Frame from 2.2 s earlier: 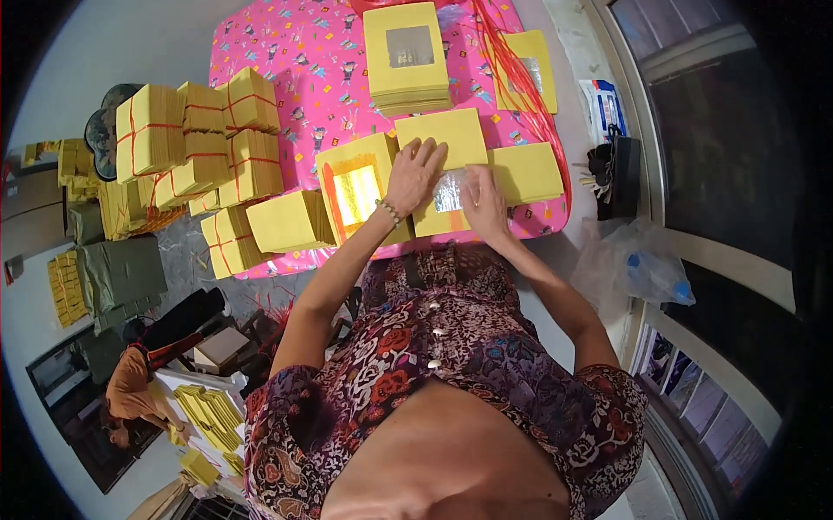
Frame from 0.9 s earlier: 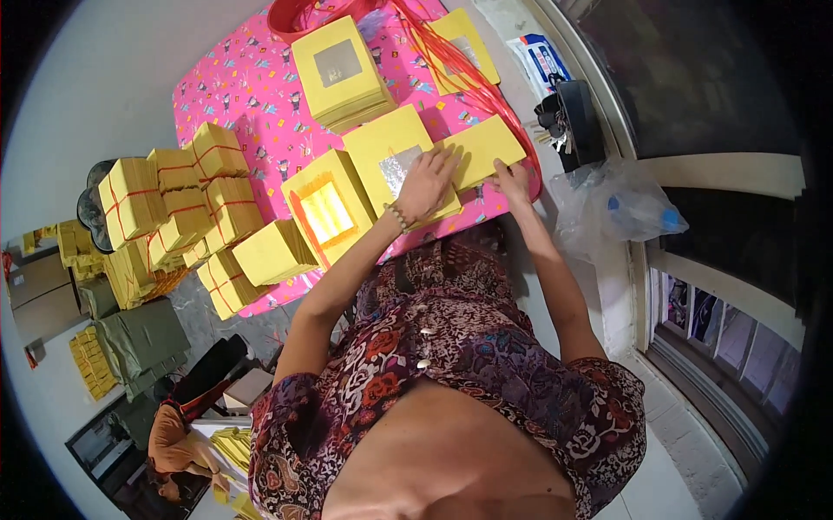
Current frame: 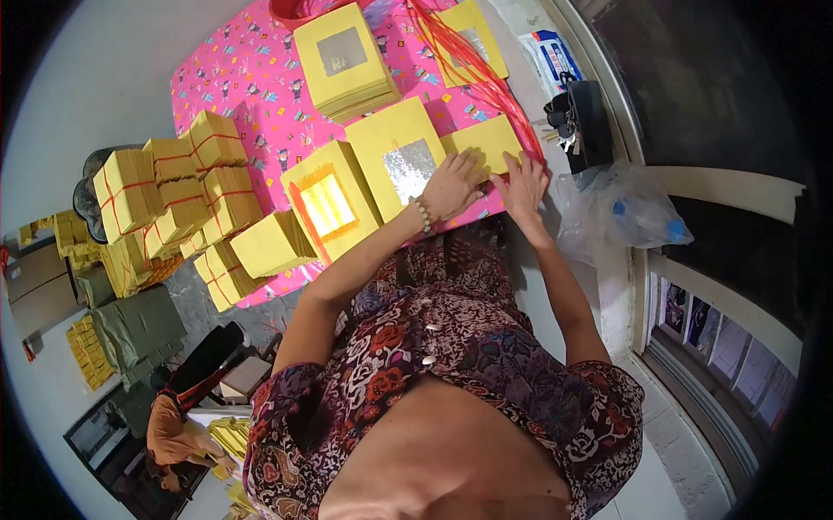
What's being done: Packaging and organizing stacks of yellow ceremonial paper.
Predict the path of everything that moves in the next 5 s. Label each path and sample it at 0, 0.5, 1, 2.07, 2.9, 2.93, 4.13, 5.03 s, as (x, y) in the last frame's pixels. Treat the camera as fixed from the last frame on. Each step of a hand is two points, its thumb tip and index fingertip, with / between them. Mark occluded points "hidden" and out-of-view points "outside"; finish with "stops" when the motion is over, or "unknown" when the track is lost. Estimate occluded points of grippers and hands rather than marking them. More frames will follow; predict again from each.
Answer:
yellow ceremonial paper with silver foil: (484, 146) (476, 146) (462, 148) stops
yellow ceremonial paper with silver foil: (402, 161) (394, 169) (388, 172) (387, 169) (380, 136) (380, 135) (384, 138) (394, 139)
left hand: (478, 194)/(479, 169) (431, 223)/(424, 191) (419, 222)/(419, 198) (420, 209)/(414, 208) (428, 183)/(414, 142) (428, 181)/(413, 141) (444, 191)/(421, 150) (419, 194)/(403, 154)
right hand: (494, 177)/(507, 153) (497, 168)/(509, 144) (452, 213)/(443, 194) (450, 202)/(448, 196) (406, 110)/(406, 100) (405, 109)/(405, 100) (423, 148)/(412, 123) (429, 189)/(422, 144)

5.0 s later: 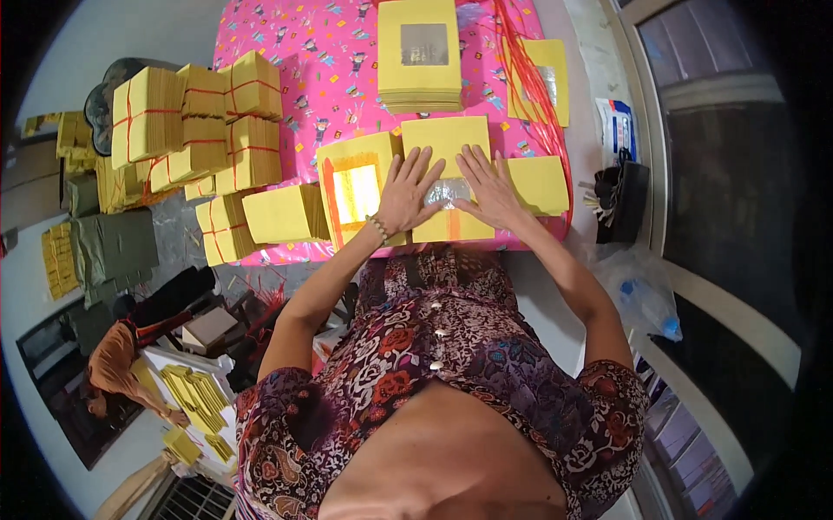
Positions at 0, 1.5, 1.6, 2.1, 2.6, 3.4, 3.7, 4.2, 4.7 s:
yellow ceremonial paper with silver foil: (446, 147) (522, 178) (524, 180) (520, 182) (515, 181) (529, 183) stops
yellow ceremonial paper with silver foil: (449, 201) (449, 201) (449, 201) (449, 201) (455, 181) (448, 189) (448, 189) (447, 186) (442, 175)
left hand: (444, 202)/(441, 160) (494, 190)/(511, 167) (495, 195)/(513, 172) (492, 199)/(504, 184) (448, 227)/(450, 197) (445, 223)/(447, 215) (445, 220)/(446, 214) (447, 220)/(448, 215) (450, 213)/(453, 194)
right hand: (455, 200)/(461, 155) (524, 183)/(521, 179) (522, 185)/(519, 183) (512, 195)/(538, 177) (507, 195)/(530, 173) (487, 208)/(485, 191) (475, 225)/(475, 210) (475, 222)/(473, 216) (470, 199)/(473, 191)

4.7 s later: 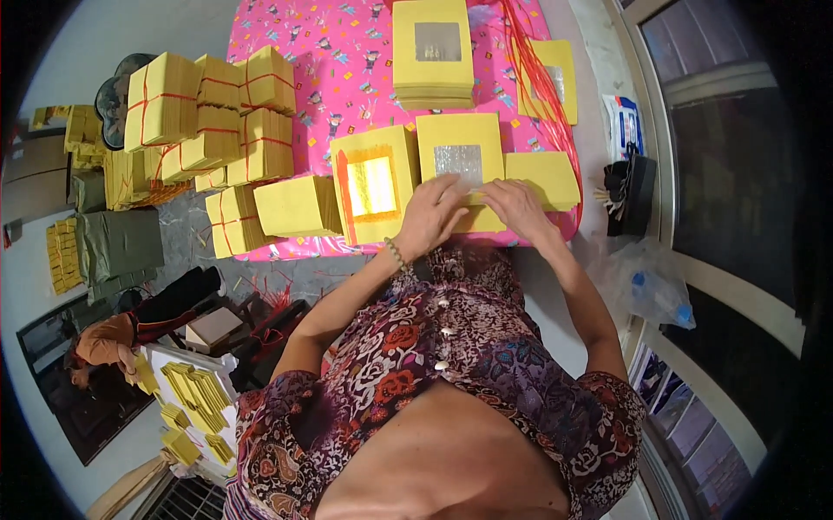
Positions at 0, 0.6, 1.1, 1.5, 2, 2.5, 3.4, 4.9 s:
yellow ceremonial paper with silver foil: (459, 156) (463, 144) (464, 149) (463, 150) (464, 146) (460, 142) (526, 157) (537, 172)
yellow ceremonial paper with silver foil: hidden (476, 189) (476, 189) (476, 189) (476, 189) (476, 189) (476, 189) (473, 169)
left hand: (462, 212)/(466, 193) (474, 197)/(473, 153) (477, 201)/(475, 158) (481, 207)/(474, 160) (475, 210)/(466, 158) (460, 193)/(458, 152) (499, 187)/(514, 160) (456, 209)/(460, 190)
right hand: (483, 199)/(486, 192) (473, 128)/(471, 114) (468, 134)/(464, 120) (479, 159)/(475, 132) (476, 202)/(479, 162) (473, 193)/(483, 162) (524, 175)/(516, 178) (478, 227)/(481, 212)

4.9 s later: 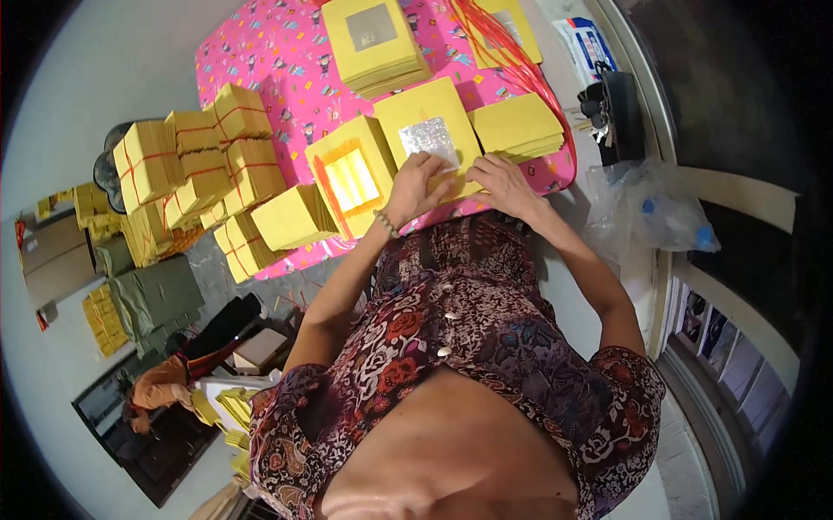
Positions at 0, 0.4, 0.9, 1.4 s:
left hand: (448, 183)/(447, 163) (446, 206)/(439, 183) (446, 196)/(439, 190) (446, 191)/(438, 188)

